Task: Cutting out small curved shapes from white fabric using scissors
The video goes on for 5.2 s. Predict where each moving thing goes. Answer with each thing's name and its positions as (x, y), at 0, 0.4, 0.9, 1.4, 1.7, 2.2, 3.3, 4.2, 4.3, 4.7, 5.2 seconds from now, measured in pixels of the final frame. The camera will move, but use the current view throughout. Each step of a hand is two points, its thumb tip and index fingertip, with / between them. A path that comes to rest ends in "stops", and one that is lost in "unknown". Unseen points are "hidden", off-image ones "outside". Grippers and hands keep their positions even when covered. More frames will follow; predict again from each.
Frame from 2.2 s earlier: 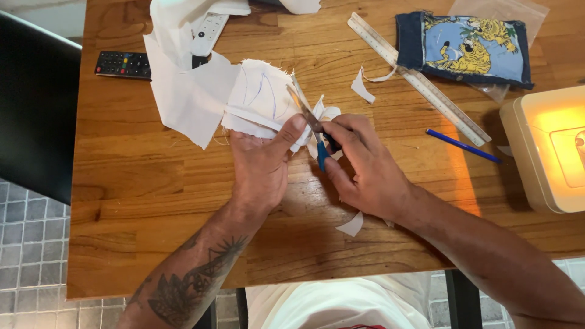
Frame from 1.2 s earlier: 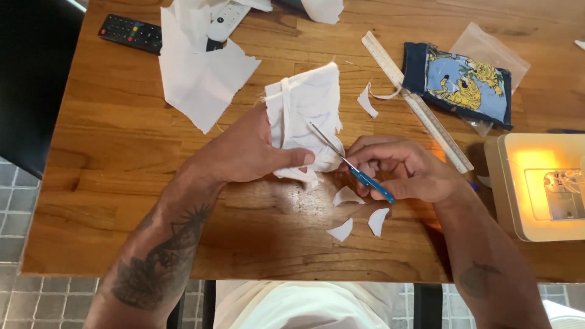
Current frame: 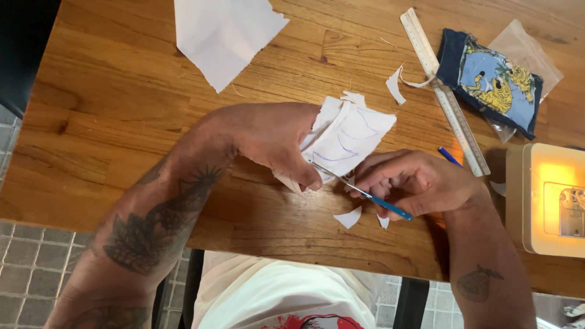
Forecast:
blue-handled scissors: (362, 192) (366, 186) (360, 193) (362, 186) (374, 174) (383, 148) (365, 153) (358, 146) stops
white fabric piece with blue pen curves: (346, 139) (338, 123) (342, 137) (343, 126) (337, 102) (341, 86) (337, 96) (337, 95) (338, 96) (335, 90) (332, 93)
left hand: (312, 187)/(318, 173) (315, 183)/(325, 154) (306, 195)/(316, 170) (319, 182)/(347, 145) (326, 147)/(342, 122) (335, 101)/(335, 82) (338, 117)/(341, 82) (340, 115)/(343, 77) (338, 115)/(341, 75) (337, 115)/(340, 70) (341, 120)/(344, 77)
right hand: (395, 216)/(357, 192) (399, 210)/(362, 191) (395, 221)/(358, 197) (401, 214)/(362, 192) (403, 202)/(370, 177) (408, 185)/(380, 152) (373, 189)/(355, 160) (368, 183)/(349, 150) (366, 183)/(348, 149) (361, 180)/(346, 147) (360, 181)/(346, 148)

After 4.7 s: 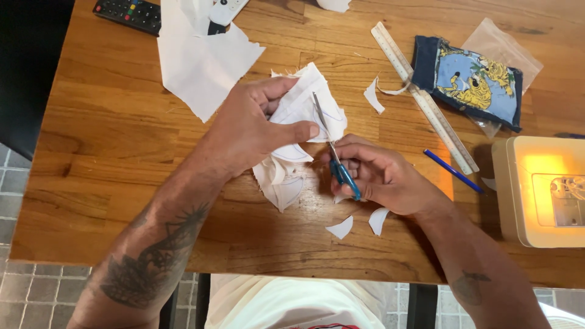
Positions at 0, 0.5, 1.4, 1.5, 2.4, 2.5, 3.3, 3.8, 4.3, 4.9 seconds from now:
blue-handled scissors: (335, 157) (334, 157) (364, 125) (350, 130) (375, 116) (381, 126) (375, 143) (374, 135) (351, 143) (347, 146)
white fabric piece with blue pen curves: (307, 110) (304, 113) (281, 74) (288, 76) (331, 105) (322, 124) (311, 166) (300, 153) (302, 150) (311, 152)
left hand: (311, 133)/(311, 90) (314, 138)/(314, 97) (291, 70)/(279, 60) (301, 76)/(290, 64) (340, 139)/(307, 174) (327, 126)/(305, 180) (335, 137)/(326, 127) (330, 126)/(315, 118) (322, 139)/(307, 105) (338, 145)/(315, 51)
right hand: (343, 191)/(326, 161) (342, 192)/(327, 162) (352, 160)/(359, 122) (346, 165)/(352, 126) (380, 165)/(367, 130) (400, 176)/(369, 142) (400, 188)/(369, 155) (376, 176)/(368, 128) (374, 172)/(361, 133) (370, 174)/(357, 135)

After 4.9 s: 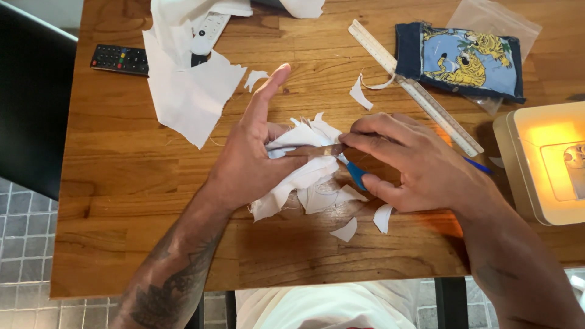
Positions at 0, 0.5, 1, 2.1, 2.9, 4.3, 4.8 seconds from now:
blue-handled scissors: (336, 152) (337, 155) (341, 162) (339, 172) (348, 166) (339, 173) (344, 168)
white fabric piece with blue pen curves: (297, 164) (293, 168) (288, 168) (288, 183) (283, 175) (279, 186) (278, 181)
left hand: (322, 155)/(285, 68) (315, 159)/(289, 70) (305, 154)/(288, 76) (309, 169)/(296, 90) (296, 166)/(291, 93) (302, 171)/(298, 95) (298, 165)/(292, 88)
right hand: (364, 175)/(344, 139) (368, 173)/(339, 147) (367, 180)/(340, 161) (365, 193)/(336, 169) (377, 185)/(348, 168) (365, 197)/(335, 173) (370, 187)/(344, 171)

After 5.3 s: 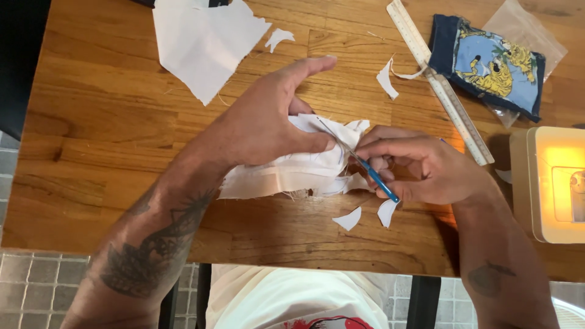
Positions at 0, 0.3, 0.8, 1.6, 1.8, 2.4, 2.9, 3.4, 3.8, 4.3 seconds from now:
blue-handled scissors: (358, 159) (358, 157) (355, 158) (355, 154) (352, 156) (346, 152) (370, 135) (377, 126) (348, 147) (387, 112)
white fabric piece with blue pen curves: (297, 160) (295, 160) (296, 163) (303, 154) (303, 157) (307, 153) (309, 151) (309, 146) (307, 152) (365, 110)
left hand: (333, 147)/(336, 60) (331, 147)/(334, 59) (332, 153)/(337, 65) (330, 139)/(330, 61) (335, 145)/(334, 65) (332, 142)/(335, 60) (329, 134)/(326, 57) (321, 118)/(326, 46) (319, 114)/(325, 54) (359, 128)/(347, 132)
right hand: (380, 193)/(354, 158) (381, 184)/(357, 159) (377, 186)/(354, 159) (375, 188)/(354, 157) (371, 186)/(350, 157) (370, 182)/(348, 157) (376, 144)/(357, 117) (374, 145)/(365, 102) (357, 184)/(338, 146) (384, 167)/(365, 114)

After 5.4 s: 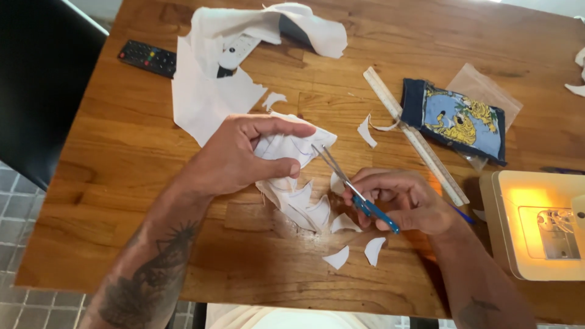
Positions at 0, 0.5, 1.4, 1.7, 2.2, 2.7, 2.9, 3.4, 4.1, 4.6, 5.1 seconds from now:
blue-handled scissors: (352, 189) (359, 205) (346, 226) (347, 225) (345, 221) (340, 221) (340, 220) (342, 184) (340, 178) stops
white fabric piece with blue pen curves: (291, 146) (299, 166) (296, 189) (296, 188) (299, 188) (298, 188) (298, 188) (292, 131) (302, 139) (301, 140) (297, 135)
left hand: (299, 165)/(307, 124) (297, 185)/(313, 143) (289, 213)/(316, 181) (295, 210)/(316, 177) (302, 203)/(318, 174) (300, 206)/(321, 176) (298, 205)/(318, 177) (309, 147)/(303, 111) (318, 153)/(313, 120) (318, 154)/(315, 122) (314, 150)/(309, 116)
right hand: (377, 232)/(350, 201) (390, 246)/(354, 213) (378, 250)/(346, 224) (374, 248)/(348, 228) (374, 247)/(346, 225) (369, 247)/(341, 224) (367, 245)/(343, 226) (356, 210)/(333, 190) (345, 211)/(334, 182) stops

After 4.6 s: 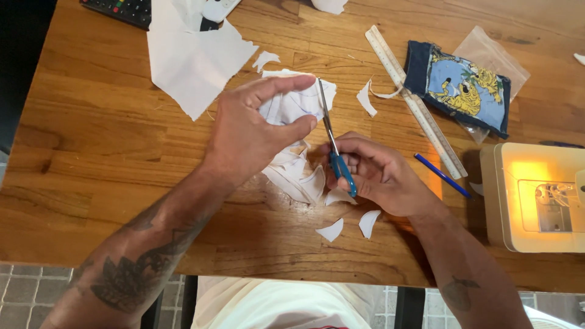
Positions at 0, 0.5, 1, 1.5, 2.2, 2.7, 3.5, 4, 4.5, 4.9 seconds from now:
blue-handled scissors: (335, 148) (334, 147) (334, 149) (334, 156) (333, 175) (333, 177) (331, 188) (338, 189) (328, 193) (325, 187)
white fabric piece with blue pen curves: (295, 103) (291, 97) (292, 101) (295, 104) (299, 120) (296, 124) (297, 139) (299, 146) (297, 148) (295, 140)
left hand: (313, 119)/(311, 82) (310, 115)/(305, 74) (310, 121)/(307, 84) (307, 131)/(313, 91) (301, 156)/(318, 114) (296, 157)/(315, 118) (294, 173)/(319, 137) (291, 178)/(319, 143) (291, 177)/(321, 145) (289, 171)/(316, 134)
right hand: (339, 183)/(326, 151) (339, 182)/(328, 151) (343, 184)/(331, 151) (345, 190)/(330, 160) (349, 208)/(323, 180) (355, 208)/(331, 183) (357, 217)/(327, 191) (366, 220)/(335, 203) (355, 224)/(324, 195) (350, 219)/(319, 194)

